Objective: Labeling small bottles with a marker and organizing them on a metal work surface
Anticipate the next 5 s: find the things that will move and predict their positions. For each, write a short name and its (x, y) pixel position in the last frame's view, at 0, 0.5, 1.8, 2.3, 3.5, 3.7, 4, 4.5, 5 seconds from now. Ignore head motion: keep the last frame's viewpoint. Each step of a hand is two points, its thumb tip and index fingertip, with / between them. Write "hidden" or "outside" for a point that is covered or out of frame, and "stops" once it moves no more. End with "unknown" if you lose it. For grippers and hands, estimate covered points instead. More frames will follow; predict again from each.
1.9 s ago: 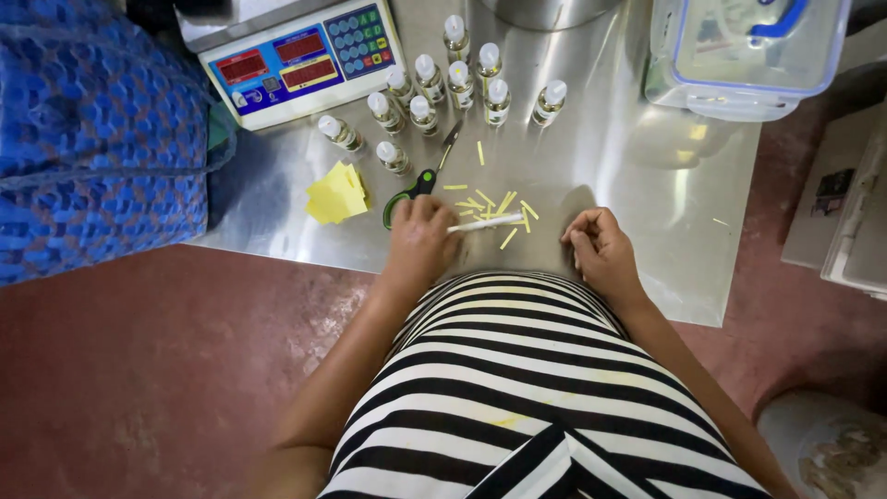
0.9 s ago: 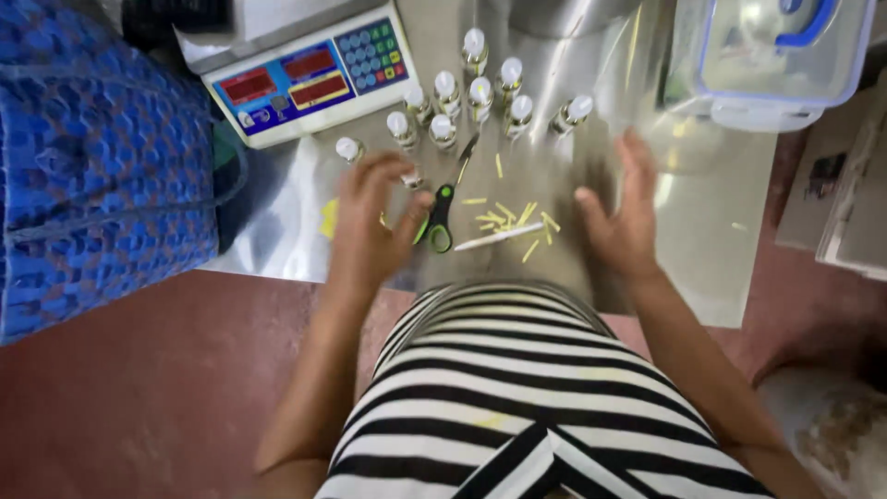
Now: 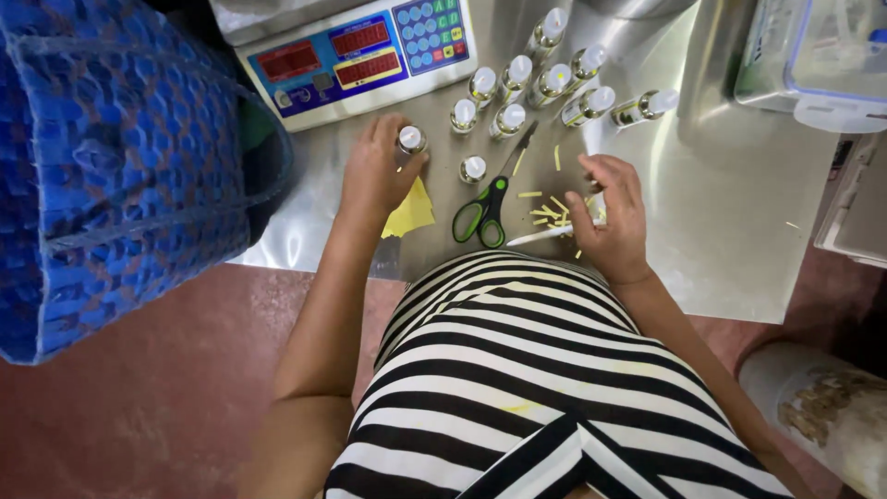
small white-capped bottle: (410, 141) (426, 158) (332, 140) (345, 142) stops
small white-capped bottle: (473, 169) (473, 169) (359, 126) stops
small white-capped bottle: (481, 86) (481, 86) (481, 86) (481, 86) (481, 86) (481, 86) (481, 86) (475, 80) (449, 122)
small white-capped bottle: (507, 121) (507, 121) (507, 121) (507, 121) (507, 121) (507, 121) (507, 121) (499, 114) (476, 149)
left hand: (425, 163)/(407, 124) (441, 176)/(426, 143) (374, 137)/(361, 112) (384, 142)/(341, 83) (504, 117)/(491, 70) (542, 142)/(537, 95) (525, 142)/(510, 75) (508, 133)/(497, 92) (486, 167)/(481, 129)
right hand: (569, 192)/(583, 159) (492, 194)/(490, 148) (427, 189)/(414, 152) (521, 195)/(511, 172) (572, 209)/(563, 199) (580, 206)/(570, 196) (582, 208)/(574, 194) (579, 207)/(570, 191) (566, 207)/(558, 193)

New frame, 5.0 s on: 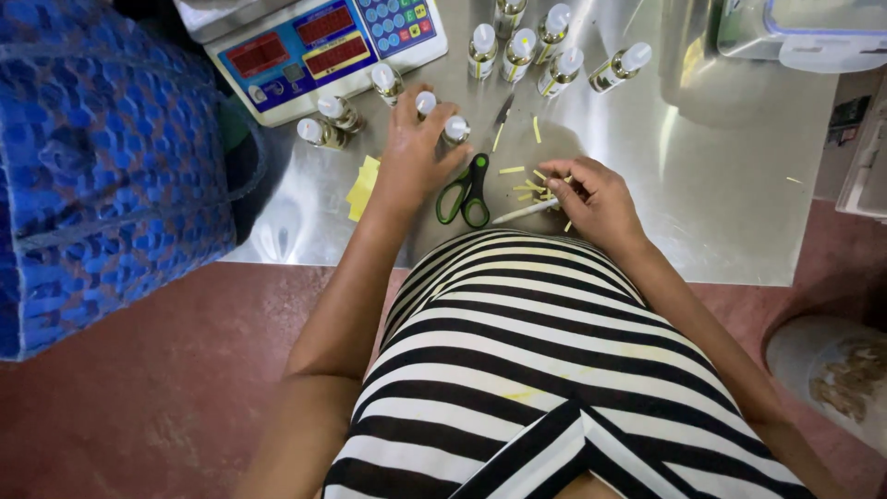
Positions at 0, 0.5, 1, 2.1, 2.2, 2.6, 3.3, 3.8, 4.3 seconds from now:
white marker pen: (527, 211) (527, 211) (522, 201) (531, 185) stops
green and black scissors: (474, 173) (474, 173) (466, 181) (439, 208) stops
small white-capped bottle: (481, 50) (481, 50) (481, 50) (484, 56) (480, 65) (463, 96) stops
left hand: (467, 150)/(458, 111) (458, 186)/(429, 147) (465, 232)/(467, 198) (481, 56)/(492, 28) (473, 52)/(484, 34) (455, 87)/(463, 70) (482, 136)/(473, 112) (592, 254)/(598, 195) (565, 225)/(569, 199)
right hand: (550, 183)/(541, 169) (538, 191)/(530, 177) (528, 200)/(519, 189) (574, 190)/(563, 179) (575, 190)/(565, 179) (562, 189)/(553, 180) (560, 189)/(551, 180) (541, 232)/(537, 233) (590, 210)/(599, 232)

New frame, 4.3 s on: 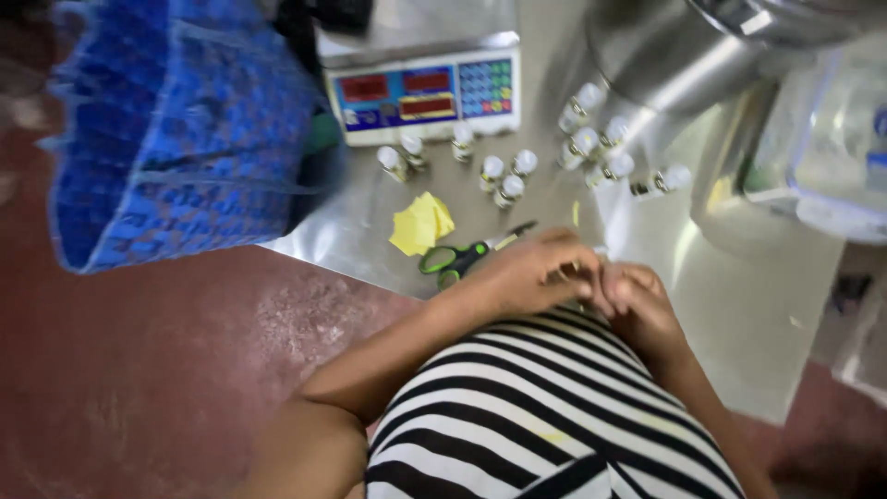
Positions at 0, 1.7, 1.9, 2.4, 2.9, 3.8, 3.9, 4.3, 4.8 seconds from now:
black bubble-wrap package with red tape: hidden outside outside outside (264, 116) (682, 366) (701, 368) (707, 327) (717, 351)
left hand: (593, 295)/(600, 274) outside outside outside (257, 100)/(248, 53) (678, 258)/(713, 220) (714, 317)/(768, 260) (631, 332)/(674, 302) (647, 304)/(636, 303)
right hand: (618, 287)/(619, 311) (554, 264)/(559, 293) (553, 268)/(556, 294) (549, 261)/(552, 284) (622, 263)/(641, 133) (810, 347)/(786, 305) (812, 364)/(788, 326) (822, 383)/(804, 369) outside/(883, 399)

